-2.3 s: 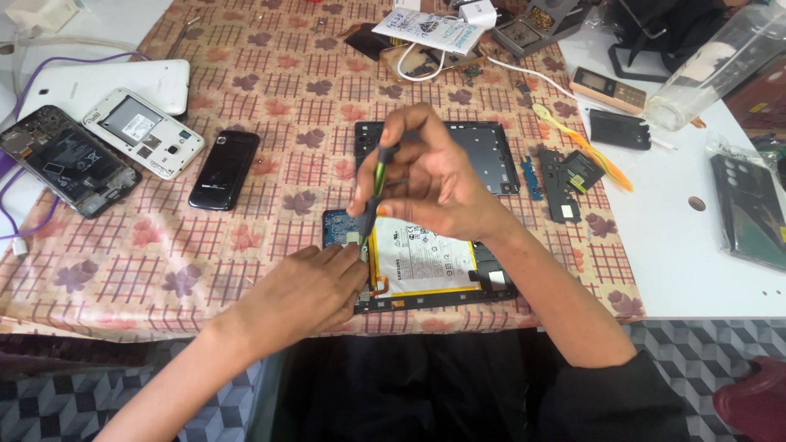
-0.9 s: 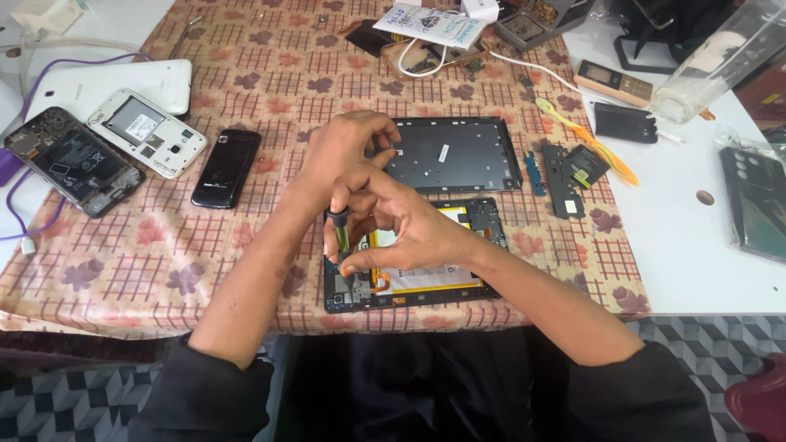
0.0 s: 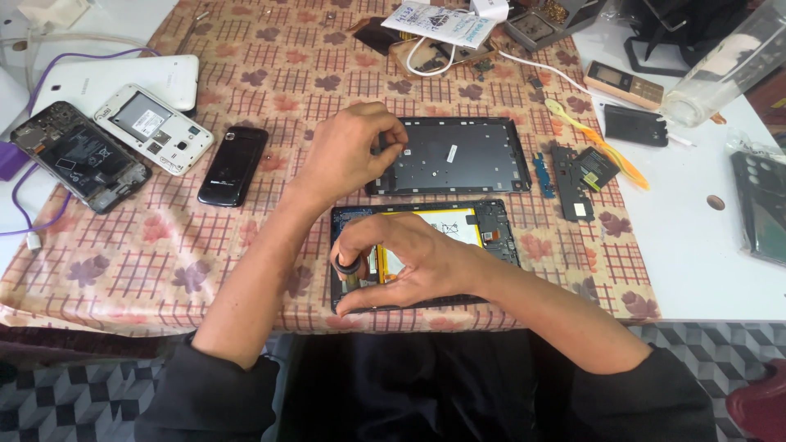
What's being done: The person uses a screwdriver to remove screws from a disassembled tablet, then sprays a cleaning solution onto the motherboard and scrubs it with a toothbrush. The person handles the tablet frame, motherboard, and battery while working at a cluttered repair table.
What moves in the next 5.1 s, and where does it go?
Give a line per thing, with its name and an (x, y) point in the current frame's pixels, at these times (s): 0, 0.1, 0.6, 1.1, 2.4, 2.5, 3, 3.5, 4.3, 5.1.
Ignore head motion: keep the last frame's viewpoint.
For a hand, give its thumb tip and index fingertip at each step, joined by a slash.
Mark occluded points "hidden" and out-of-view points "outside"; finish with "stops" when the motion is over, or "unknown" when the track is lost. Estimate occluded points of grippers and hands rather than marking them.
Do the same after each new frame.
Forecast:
black and green screwdriver: (350, 275) (350, 275) (345, 290) (348, 279) (351, 259) (345, 254) (344, 256) (352, 250) (443, 105) (440, 105)
left hand: (397, 151)/(397, 142) (398, 151)/(396, 143) (396, 158)/(398, 147) (397, 164)/(399, 152) (394, 190)/(408, 173) (393, 190)/(409, 172) (393, 190)/(406, 172) (383, 195)/(406, 172) (357, 322)/(361, 307) (337, 315)/(346, 297)
right hand: (346, 311)/(342, 252) (347, 309)/(346, 250) (365, 324)/(345, 282) (363, 302)/(352, 260) (359, 290)/(349, 242) (350, 284)/(340, 231) (357, 284)/(333, 219) (364, 264)/(345, 208) (445, 114)/(491, 29) (441, 115)/(481, 34)

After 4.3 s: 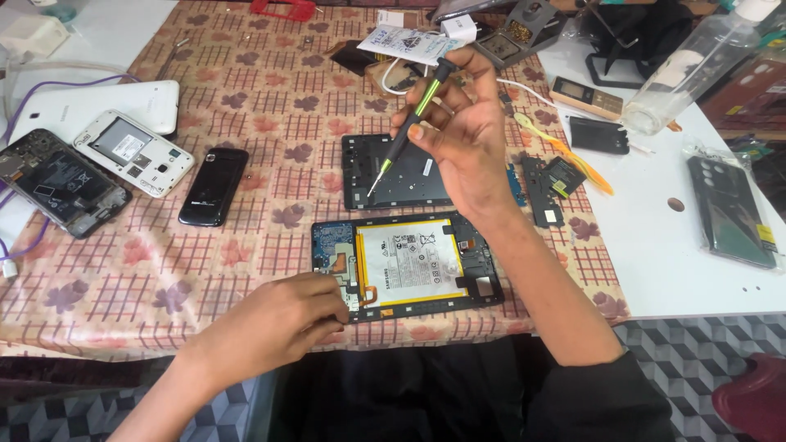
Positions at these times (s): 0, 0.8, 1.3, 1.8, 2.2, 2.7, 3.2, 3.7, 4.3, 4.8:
black and green screwdriver: (409, 125) (407, 125) (404, 129) (405, 127) (409, 121) (428, 111) (356, 255) (350, 262) (356, 264) (353, 275)
left hand: (339, 334)/(342, 319) (319, 329)/(327, 311) (336, 334)/(333, 307) (346, 315)/(352, 289) (343, 309)/(345, 297) (372, 191)/(368, 179) (394, 178)/(397, 160) (387, 177)/(399, 162) (386, 177)/(396, 158) (373, 218)/(386, 204)
right hand: (411, 133)/(448, 57) (408, 134)/(440, 61) (404, 136)/(434, 66) (406, 133)/(432, 64) (413, 127)/(439, 59) (426, 119)/(461, 45) (369, 279)/(343, 230) (361, 282)/(336, 238) (358, 297)/(346, 242) (372, 303)/(356, 265)

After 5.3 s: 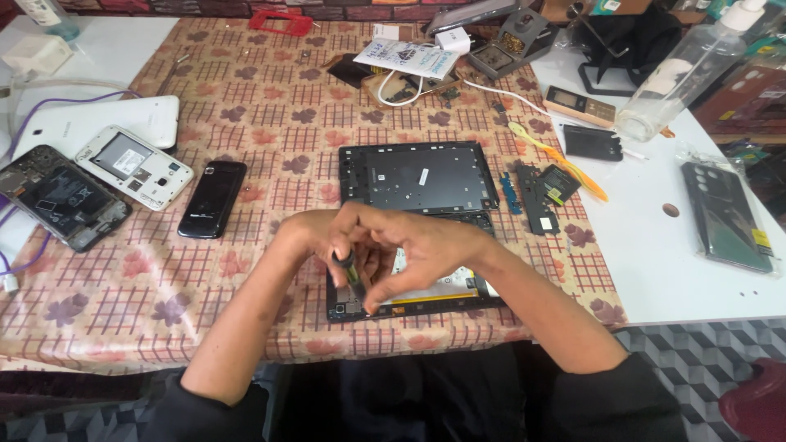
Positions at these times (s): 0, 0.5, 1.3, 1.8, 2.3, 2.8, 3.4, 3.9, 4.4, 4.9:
black and green screwdriver: (354, 279) (353, 280) (355, 277) (355, 271) (353, 278) (375, 222) (380, 206) (387, 184) (376, 228) (369, 264)
left hand: (342, 294)/(376, 271) (353, 289)/(378, 275) (346, 296)/(381, 275) (348, 293)/(381, 266) (350, 289)/(377, 270) (365, 310)/(372, 304) (356, 312)/(363, 296) (349, 312)/(361, 288) (353, 314)/(367, 287) (354, 315)/(362, 291)
right hand: (367, 301)/(332, 244) (367, 301)/(351, 257) (368, 287)/(345, 249) (372, 277)/(347, 242) (374, 301)/(351, 257) (380, 228)/(388, 175) (385, 214)/(395, 151) (396, 187)/(411, 116) (382, 230)/(385, 172) (374, 275)/(370, 231)

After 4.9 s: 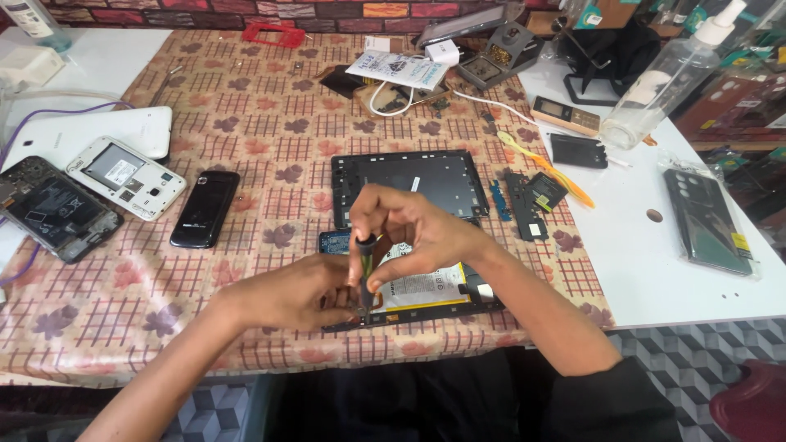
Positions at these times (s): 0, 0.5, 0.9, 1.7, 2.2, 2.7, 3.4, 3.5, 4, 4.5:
black and green screwdriver: (366, 273) (357, 272) (362, 271) (358, 276) (360, 273) (354, 274) (476, 106) (488, 102) (480, 116) (472, 121)
left hand: (352, 324)/(359, 300) (348, 325)/(338, 301) (350, 320)/(343, 297) (352, 314)/(353, 304) (352, 321)/(335, 304) (361, 321)/(364, 301) (393, 235)/(394, 227) (400, 211)/(405, 197) (339, 343)/(378, 243) (350, 332)/(362, 282)
right hand: (371, 283)/(366, 239) (362, 287)/(354, 243) (365, 286)/(358, 244) (366, 307)/(354, 263) (365, 296)/(349, 253) (363, 295)/(347, 255) (466, 115)/(510, 53) (480, 107)/(522, 49) (471, 115)/(497, 62) (462, 123)/(482, 70)

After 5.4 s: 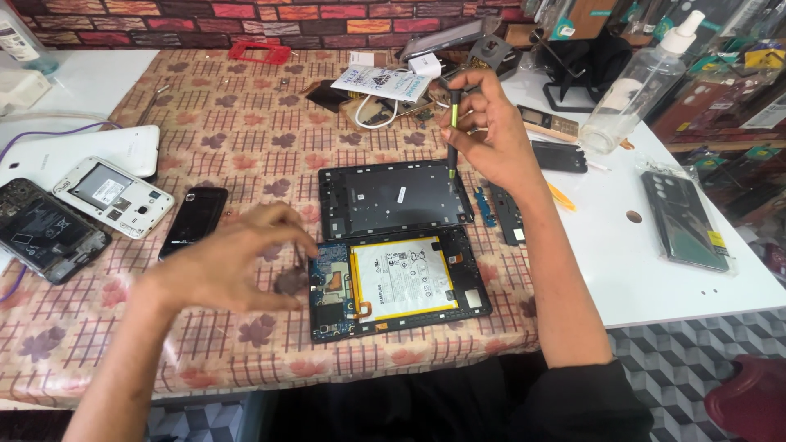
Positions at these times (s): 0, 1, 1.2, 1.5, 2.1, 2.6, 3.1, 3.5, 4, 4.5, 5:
black and green screwdriver: (453, 135) (471, 139) (474, 139) (466, 143) (451, 151) (469, 162) stops
blue tablet motherboard: (330, 290) (335, 286) (333, 287) (333, 287) (331, 286) (322, 287) (320, 289) (320, 289) (321, 289) (318, 282) (367, 282)
left hand: (293, 314)/(313, 255) (319, 306)/(328, 246) (317, 303)/(324, 236) (322, 310)/(321, 245) (317, 309)/(330, 244) (311, 307)/(320, 249) (308, 311)/(319, 249) (308, 309)/(317, 251) (311, 308)/(318, 250) (312, 303)/(322, 244) (351, 296)/(372, 240)
right hand: (446, 132)/(454, 86) (477, 158)/(460, 119) (479, 157)/(463, 122) (472, 160)/(473, 124) (455, 145)/(442, 123) (353, 282)/(347, 277) (350, 281)/(349, 277) (356, 282)/(352, 279) (353, 295)/(352, 289) (369, 291)/(366, 280) (433, 180)/(427, 172)

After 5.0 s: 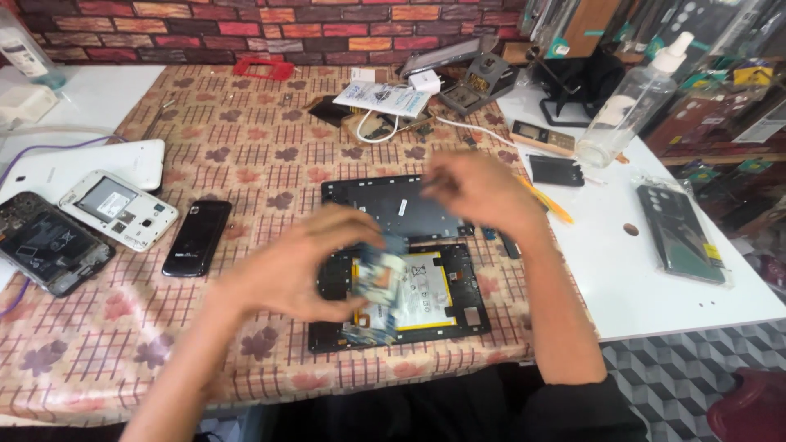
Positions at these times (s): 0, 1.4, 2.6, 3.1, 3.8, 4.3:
blue tablet motherboard: (377, 291) (408, 295) (402, 297) (406, 299) (409, 287) (405, 287)
clear spray bottle: (628, 108) (629, 70) (444, 232) (487, 271) (500, 275) (495, 280)
left hand: (356, 306)/(377, 250) (403, 291)/(430, 252) (411, 293)/(421, 230) (373, 335)/(405, 256) (382, 326)/(412, 257) (377, 328)/(404, 248)
right hand: (436, 192)/(430, 184) (629, 74)/outside (417, 266)/(373, 168) (459, 297)/(394, 244) (475, 300)/(412, 248) (475, 302)/(407, 255)

